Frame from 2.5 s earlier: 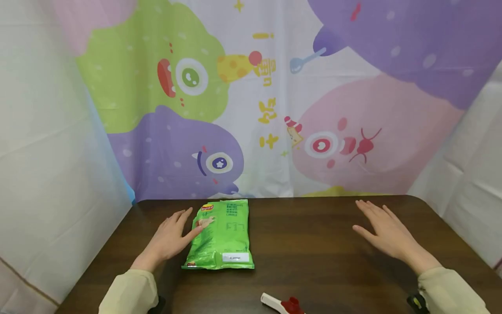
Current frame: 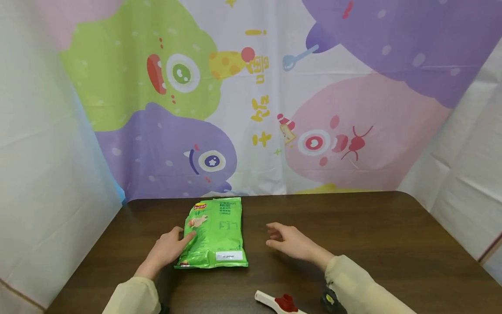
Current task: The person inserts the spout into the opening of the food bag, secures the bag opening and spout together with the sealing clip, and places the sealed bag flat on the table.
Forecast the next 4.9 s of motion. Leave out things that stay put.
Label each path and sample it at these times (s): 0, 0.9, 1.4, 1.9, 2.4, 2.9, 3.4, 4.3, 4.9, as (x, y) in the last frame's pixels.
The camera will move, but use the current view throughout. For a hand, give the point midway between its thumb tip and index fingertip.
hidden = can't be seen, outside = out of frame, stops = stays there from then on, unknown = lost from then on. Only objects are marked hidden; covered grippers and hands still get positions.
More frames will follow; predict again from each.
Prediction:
green snack bag: (214, 232) (214, 232) (217, 232) (223, 233) (234, 231) (242, 230) (252, 232) (272, 228) (285, 229)
left hand: (190, 228) (192, 236) (193, 239) (199, 238) (211, 235) (219, 234) (228, 233) (244, 234) (256, 237)
right hand: (263, 229) (245, 241) (242, 242) (248, 239) (258, 235) (266, 233) (274, 234) (289, 233) (301, 232)

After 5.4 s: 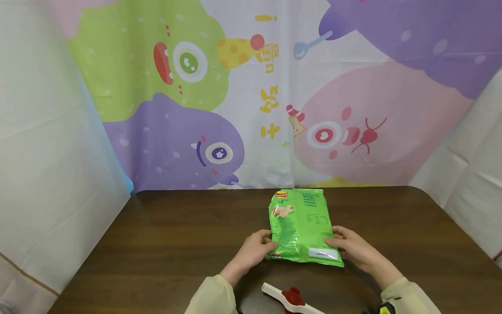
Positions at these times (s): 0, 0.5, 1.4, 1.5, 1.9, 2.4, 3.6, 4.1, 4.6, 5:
green snack bag: (302, 224) (309, 226) (321, 235) stops
left hand: (272, 233) (278, 235) (287, 243) (286, 244) (282, 244) (276, 247) (264, 254) (262, 256) (267, 263) (269, 268)
right hand: (319, 229) (326, 231) (339, 237) (340, 237) (343, 232) (341, 231) (324, 247) (321, 252) (312, 271) (308, 290)

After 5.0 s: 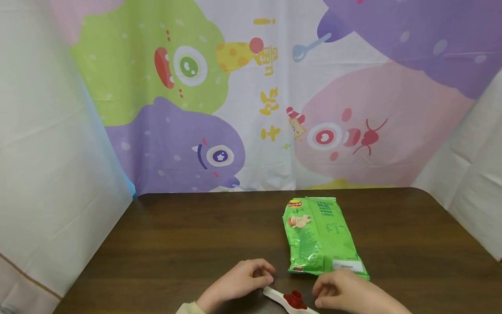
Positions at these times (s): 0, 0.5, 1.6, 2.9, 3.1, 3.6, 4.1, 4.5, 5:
white sealing clip with red spout: (294, 301) (294, 301) (295, 303) (289, 277) (287, 272) (282, 257) (278, 239) (276, 224) (280, 212)
left hand: (271, 271) (274, 279) (272, 289) (266, 270) (266, 266) (266, 257) (263, 239) (263, 223) (267, 212)
right hand: (309, 293) (311, 307) (311, 310) (307, 275) (307, 266) (301, 251) (300, 233) (299, 218) (301, 208)

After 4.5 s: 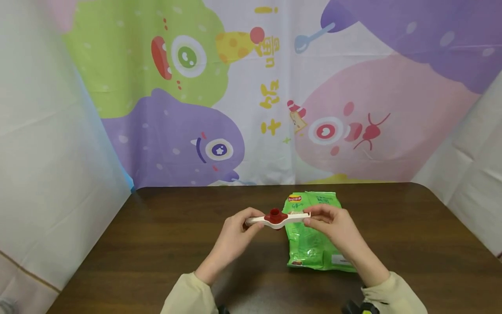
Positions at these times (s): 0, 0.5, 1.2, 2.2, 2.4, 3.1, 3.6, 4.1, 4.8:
white sealing clip with red spout: (275, 219) (279, 207) (279, 212) (280, 211) (279, 210) (275, 214) (273, 216) stops
left hand: (262, 219) (267, 207) stops
right hand: (298, 213) (301, 203) (300, 207) (303, 202) (302, 201) (297, 206) (295, 208) stops

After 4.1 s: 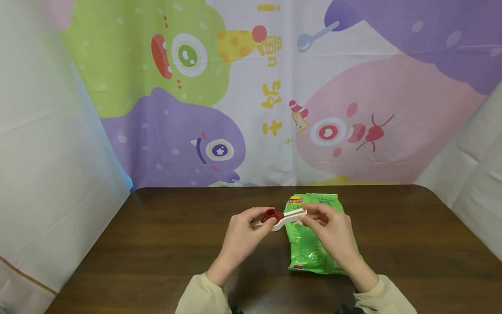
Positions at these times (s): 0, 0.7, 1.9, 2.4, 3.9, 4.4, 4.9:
white sealing clip with red spout: (274, 218) (272, 218) (268, 218) (265, 218) (256, 227) (254, 230) (252, 234)
left hand: (271, 213) (269, 212) (265, 210) (263, 209) (256, 216) (253, 218) (251, 224)
right hand: (296, 209) (295, 210) (291, 214) (290, 215) (280, 232) (276, 237) (273, 240)

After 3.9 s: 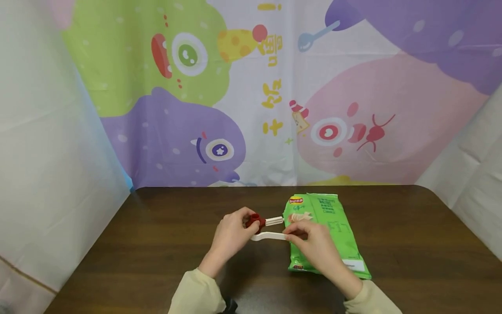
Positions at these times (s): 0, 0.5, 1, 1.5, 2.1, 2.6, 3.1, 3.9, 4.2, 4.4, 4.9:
white sealing clip with red spout: (256, 227) (254, 230) (252, 234) (251, 239) (249, 244) (248, 249) (246, 253) (244, 254) (243, 253) stops
left hand: (256, 216) (253, 219) (251, 224) (250, 228) (248, 232) (247, 238) (245, 241) (244, 242) (243, 240) stops
right hand: (280, 232) (276, 237) (273, 240) (270, 245) (267, 250) (265, 255) (263, 259) (261, 265) (260, 269) (259, 271) (254, 276)

